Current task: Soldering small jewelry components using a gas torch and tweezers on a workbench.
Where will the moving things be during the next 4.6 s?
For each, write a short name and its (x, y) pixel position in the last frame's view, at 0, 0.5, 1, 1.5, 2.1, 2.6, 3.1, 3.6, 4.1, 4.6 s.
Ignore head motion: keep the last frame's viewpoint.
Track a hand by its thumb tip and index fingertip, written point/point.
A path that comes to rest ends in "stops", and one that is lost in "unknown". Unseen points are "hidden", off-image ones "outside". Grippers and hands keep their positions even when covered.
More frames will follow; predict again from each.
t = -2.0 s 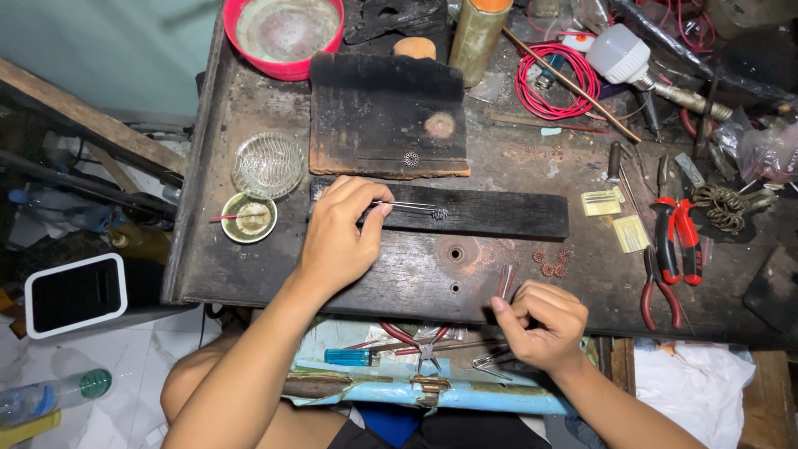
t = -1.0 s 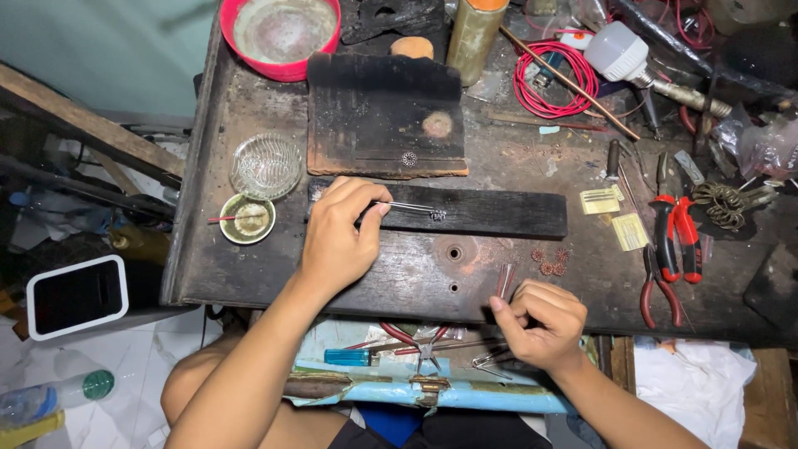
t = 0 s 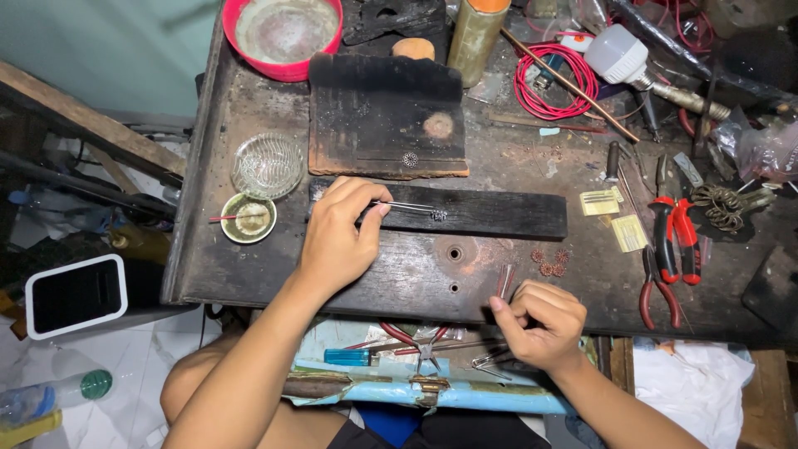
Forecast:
metal tweezers: (397, 206) (397, 206) (396, 205) (391, 199) (354, 280) (358, 277) (364, 277) (364, 277) (375, 311) (350, 315)
left hand: (381, 205)/(390, 203) (382, 205)/(390, 206) (381, 206)/(389, 204) (378, 203)/(384, 200) (359, 281)/(365, 271) (369, 273)/(365, 272) (374, 276)/(370, 273) (374, 276)/(371, 273) (392, 305)/(389, 304) (352, 328)/(349, 325)

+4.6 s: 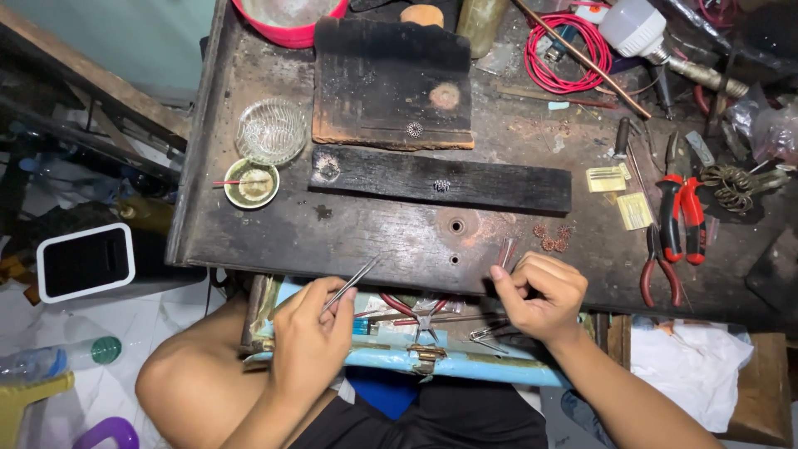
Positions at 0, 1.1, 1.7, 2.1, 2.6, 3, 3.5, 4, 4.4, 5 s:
metal tweezers: (350, 283) (407, 283) (356, 257) (351, 265) (357, 256) (366, 274) (368, 272) (367, 266) (375, 198) (395, 193)
left hand: (352, 296)/(349, 292) (406, 290)/(415, 306) (372, 254)/(372, 250) (371, 261)/(368, 263) (364, 261)/(359, 257) (377, 272)/(373, 271) (376, 271)/(373, 270) (377, 264)/(372, 263) (392, 197)/(388, 196) (406, 190)/(403, 189)
right hand: (496, 265)/(519, 299) (498, 267)/(520, 300) (496, 264)/(522, 305) (495, 265)/(519, 304) (497, 264)/(521, 304) (495, 265)/(521, 304) (495, 265)/(518, 304) (486, 276)/(502, 308) (398, 308)/(414, 246) (387, 290)/(419, 209)

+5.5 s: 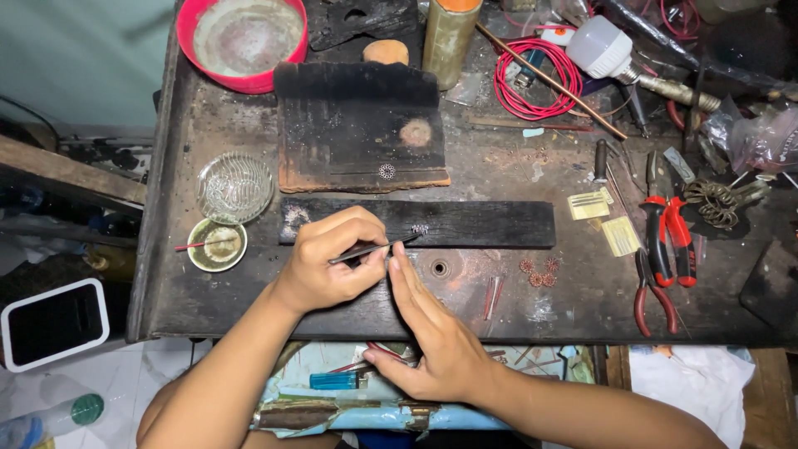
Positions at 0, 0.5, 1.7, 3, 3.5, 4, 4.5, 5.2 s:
metal tweezers: (372, 248) (373, 249) (372, 248) (414, 293) (410, 309) stops
gas torch with bent nozzle: hidden hidden hidden hidden hidden hidden (279, 394) (470, 361)
left hand: (384, 246)/(379, 246) (386, 246)/(380, 245) (386, 246)/(380, 245) (417, 309)/(409, 305) outside (86, 253)/(93, 241) (297, 446)/(302, 428) (347, 385)/(346, 378)
right hand: (367, 354)/(392, 260) (365, 354)/(388, 263) (364, 354)/(389, 263) outside/(410, 431) (467, 406)/(471, 409) (422, 428)/(425, 425) outside/(300, 395) (443, 443)/(480, 369)

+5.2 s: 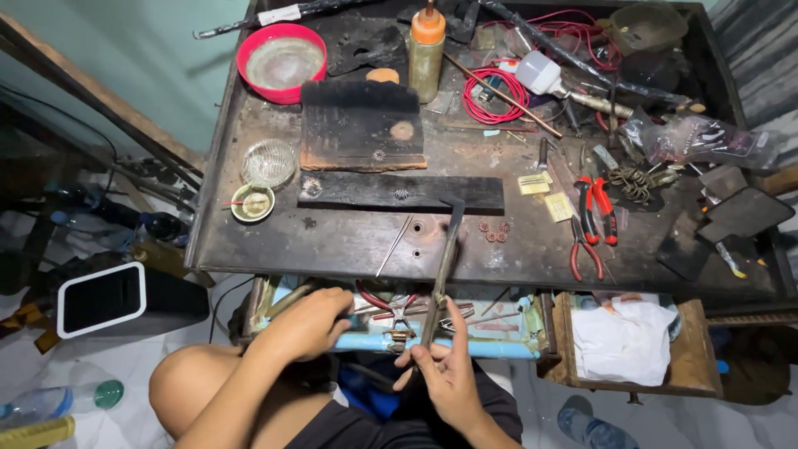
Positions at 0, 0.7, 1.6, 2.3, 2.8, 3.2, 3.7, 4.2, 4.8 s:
metal tweezers: (394, 246) (394, 246) (394, 246) (406, 254) (459, 217) (451, 211) (439, 220) (435, 221) (433, 220)
gas torch with bent nozzle: (439, 292) (423, 308) (358, 284) (364, 288) (368, 283) (368, 281) stops
blue lighter: hidden (422, 250) hidden (334, 292) stops
left hand: (344, 318)/(343, 314) (414, 224)/(421, 249) (352, 313)/(349, 288) (360, 311)/(361, 296) (363, 310)/(363, 294) (362, 310)/(360, 297) stops
right hand: (415, 350)/(448, 302) (403, 365)/(437, 310) (374, 349)/(385, 292) (390, 279)/(394, 278) (466, 226)/(465, 221) (458, 219)/(459, 215) (449, 230)/(448, 223) stops

